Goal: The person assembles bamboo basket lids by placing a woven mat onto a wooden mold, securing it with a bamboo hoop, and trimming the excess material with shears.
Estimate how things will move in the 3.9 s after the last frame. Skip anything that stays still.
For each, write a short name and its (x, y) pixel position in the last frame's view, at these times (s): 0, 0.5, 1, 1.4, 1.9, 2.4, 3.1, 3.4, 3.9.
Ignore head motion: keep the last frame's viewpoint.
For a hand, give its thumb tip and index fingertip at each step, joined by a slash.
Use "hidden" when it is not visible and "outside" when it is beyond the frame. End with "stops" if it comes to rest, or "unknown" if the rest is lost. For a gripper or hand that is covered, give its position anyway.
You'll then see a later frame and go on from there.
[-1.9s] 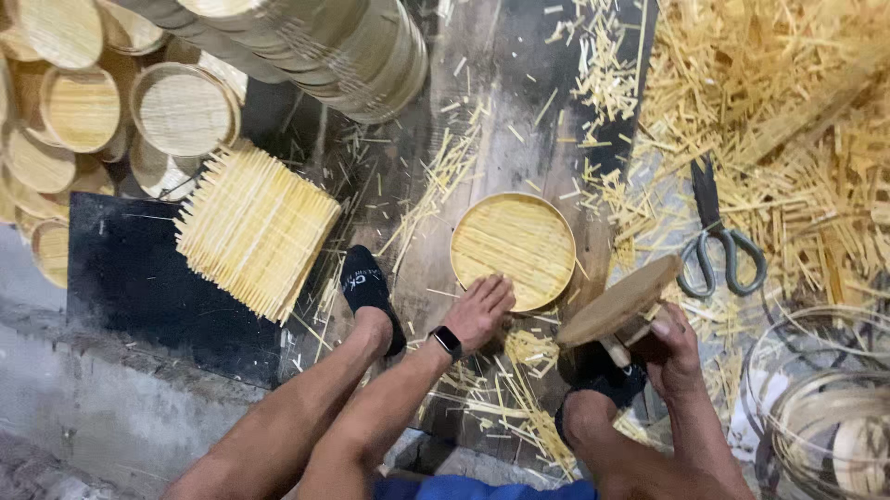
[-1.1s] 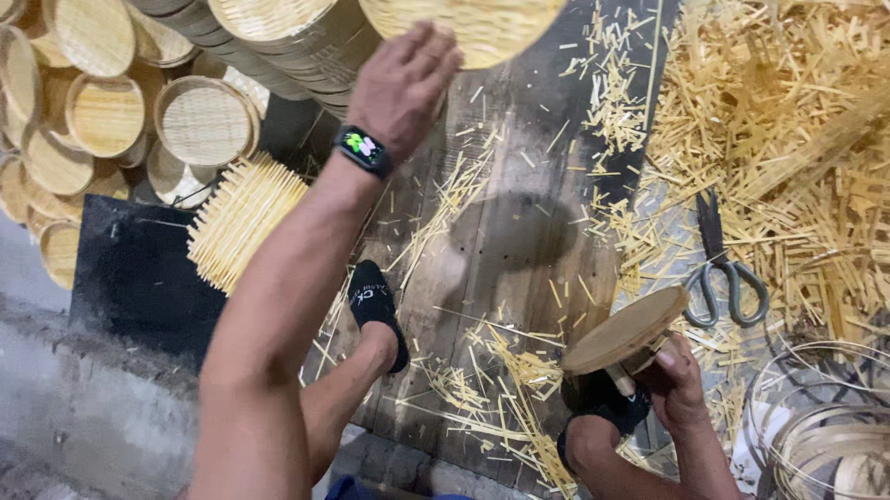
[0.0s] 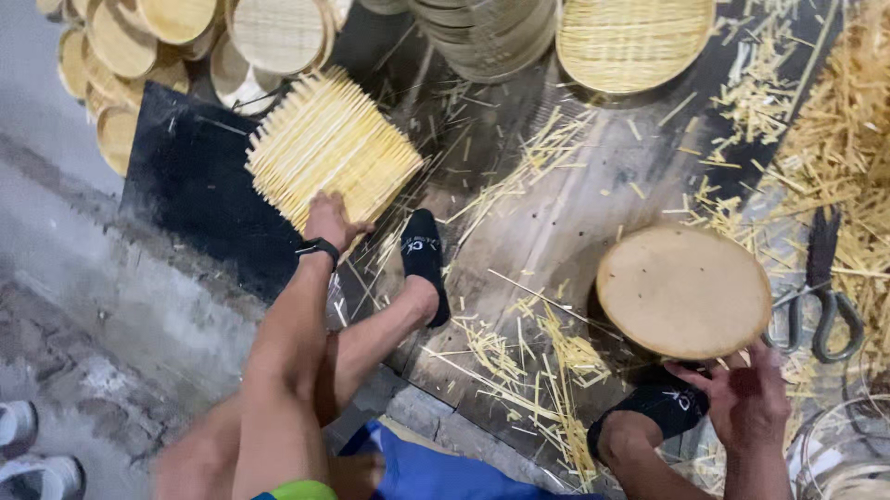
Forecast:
round wooden mold: (683, 292) (629, 268) hidden hidden hidden hidden hidden hidden hidden
woven bamboo mat: (335, 156) (413, 151) (641, 270) (648, 266) stops
thin bamboo hoop: hidden hidden hidden hidden outside (788, 386) (658, 477) (674, 295) (629, 342)
left hand: (370, 229)/(333, 193) (419, 208)/(411, 227) (561, 254)/(530, 219) (565, 252)/(558, 240) (581, 229)/(552, 186) (701, 280)/(717, 291) (625, 266)/(609, 337) (546, 202)/(582, 222) (580, 218)/(556, 247)
right hand: (772, 351)/(732, 315) (715, 311)/(714, 305) (682, 309)/(690, 313) (697, 307)/(716, 303) outside outside (629, 358)/(635, 346) outside/(796, 310) (803, 315)/(759, 372)

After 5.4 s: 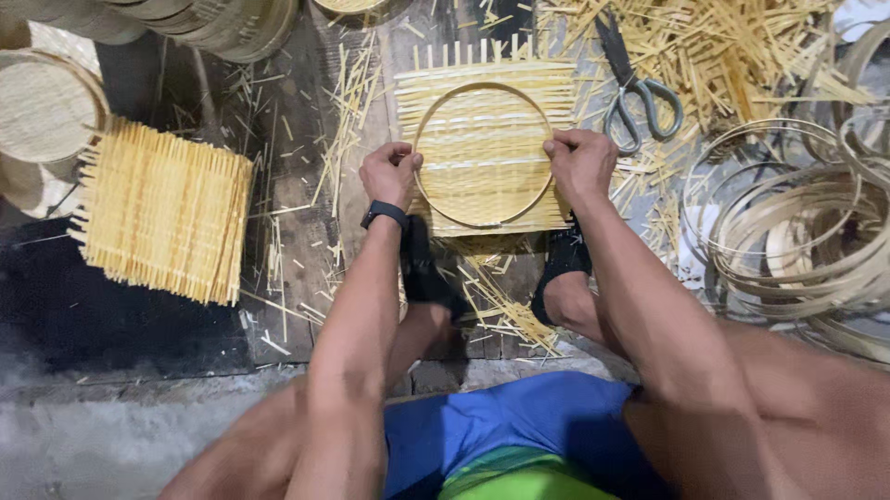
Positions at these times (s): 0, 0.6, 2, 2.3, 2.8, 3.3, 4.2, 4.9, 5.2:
woven bamboo mat: (484, 143) (484, 143) (530, 139) (528, 140) (494, 180) (480, 182) (477, 139) (478, 176) (487, 166)
thin bamboo hoop: (484, 154) (486, 155) (520, 155) (519, 158) (497, 177) (482, 181) (478, 139) hidden hidden
large grey-handled shears: (631, 86) (631, 86) (631, 86) (631, 86) (631, 86) (631, 86) (631, 86) (607, 131) (613, 173)
left hand: (414, 156)/(408, 149) (419, 156)/(410, 152) (517, 75)/(511, 78) (511, 80)/(507, 84) (502, 90)/(495, 99) (484, 101)/(468, 115) (471, 110)/(441, 96) (508, 211)/(460, 135) (508, 197)/(485, 129)
right hand: (552, 143)/(556, 133) (553, 147)/(560, 141) (475, 227)/(480, 174) (476, 221)/(473, 174) (530, 95)/(522, 107) (524, 111)/(519, 134) (708, 48)/(733, 76) (612, 178)/(634, 147) (593, 218)/(606, 216)

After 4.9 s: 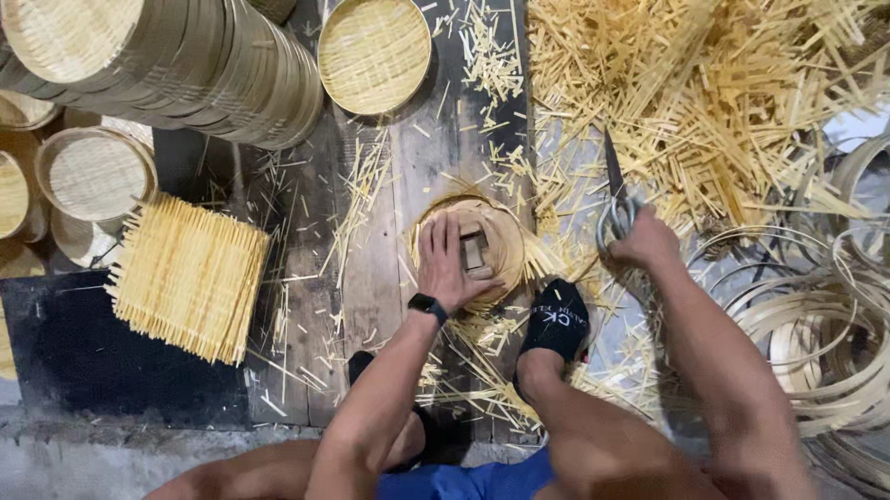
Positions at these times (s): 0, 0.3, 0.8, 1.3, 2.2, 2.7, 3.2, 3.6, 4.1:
large grey-handled shears: (619, 201) (613, 248) (547, 243) (563, 234) (572, 231) (569, 232) (574, 246) (563, 231) (534, 225)
left hand: (498, 283)/(451, 215) (498, 271)/(472, 211) (491, 278)/(471, 215) (507, 282)/(477, 217) (498, 291)/(493, 221) (501, 281)/(494, 233) (505, 281)/(496, 234) (495, 295)/(503, 250) (493, 294)/(502, 281)
right hand: (623, 248)/(648, 217) (592, 291)/(608, 289) (532, 265)/(546, 287) (568, 245)/(598, 228) (593, 247)/(606, 238) (587, 245)/(599, 235) (570, 263)/(614, 250) (581, 238)/(597, 232) (553, 235)/(577, 218)

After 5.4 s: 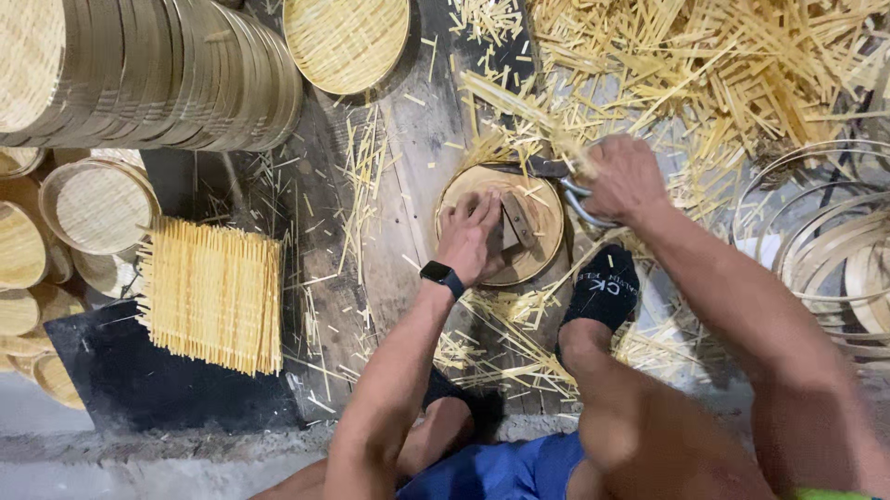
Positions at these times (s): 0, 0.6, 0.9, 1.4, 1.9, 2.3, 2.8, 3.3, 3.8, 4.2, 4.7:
large grey-handled shears: (570, 174) (580, 185) (573, 183) (582, 194) (588, 175) (586, 184) (667, 141) stops
left hand: (499, 261)/(499, 192) (530, 246)/(500, 203) (531, 264)/(518, 211) (527, 270)/(519, 220) (521, 269)/(525, 233) (509, 267)/(523, 246) (485, 186)/(480, 170) (514, 180)/(507, 172) (444, 197)/(441, 202) (448, 224)/(439, 222) (477, 269)/(483, 271)
right hand: (576, 189)/(604, 160) (597, 192)/(623, 183) (584, 187)/(609, 160) (588, 213)/(623, 200) (613, 188)/(638, 190) (610, 192)/(629, 183) (653, 176)/(703, 152) (558, 219)/(565, 224) (558, 239)/(565, 235) (560, 236)/(567, 236) (539, 255)/(539, 258)

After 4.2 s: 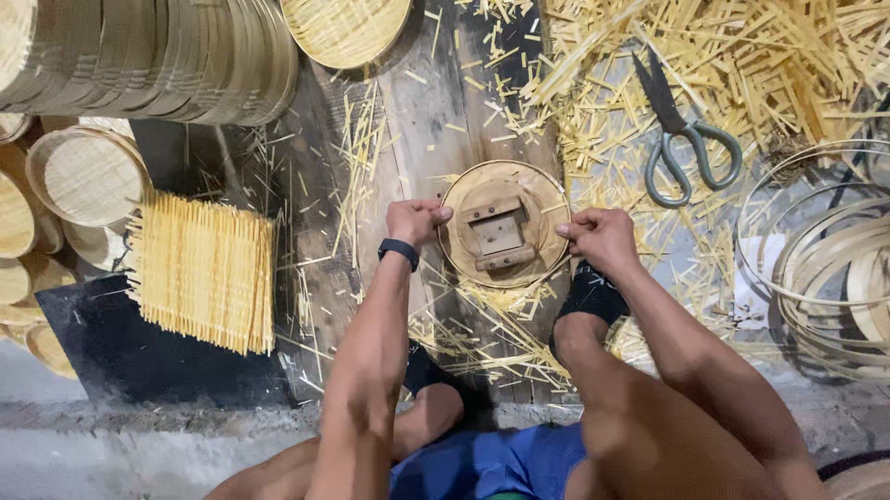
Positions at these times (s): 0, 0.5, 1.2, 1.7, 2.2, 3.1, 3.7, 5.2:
round wooden mold: (502, 226) (490, 212) (506, 194) (579, 211) (655, 175) (657, 168) (520, 180) (507, 181)
woven bamboo mat: (503, 224) (492, 211) (472, 209) (458, 208) (446, 201) outside stops
thin bamboo hoop: (503, 224) (493, 211) (473, 209) (458, 208) (447, 202) outside stops
left hand: (446, 212)/(437, 210) (473, 260)/(480, 261) (485, 216)/(478, 189) (394, 179)/(399, 214) (509, 232)/(505, 209) (373, 80)/(378, 60) (455, 182)/(471, 184) (213, 312)/(197, 331)
right hand: (559, 230)/(566, 230) (536, 248)/(535, 251) (507, 234)/(551, 189) (601, 231)/(606, 182) (634, 188)/(685, 141) (635, 185)/(689, 139) (603, 170)/(571, 164) (572, 209)/(565, 222)

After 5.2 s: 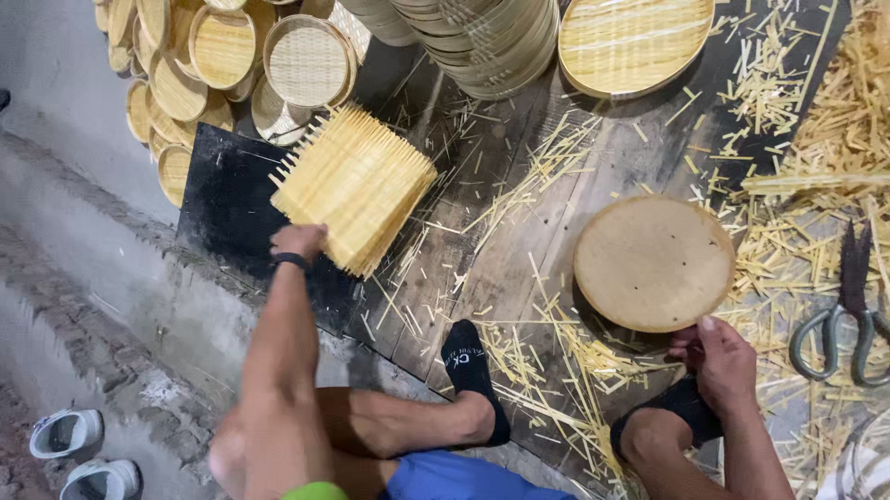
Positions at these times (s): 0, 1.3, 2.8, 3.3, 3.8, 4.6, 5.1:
woven bamboo mat: (350, 183) (651, 261) (662, 249) (641, 267) stops
thin bamboo hoop: hidden hidden outside outside outside (647, 360) (627, 340)
left hand: (323, 225)/(299, 232) (569, 263)/(563, 247) (609, 320)/(657, 278) (842, 402)/outside (681, 304)/(661, 392) (589, 240)/(588, 270) (582, 232)/(566, 258)
right hand: (708, 320)/(688, 327) (708, 304)/(712, 295) (888, 457)/outside outside (631, 421)/(645, 411) (818, 324)/(759, 339) (781, 305)/(747, 346)

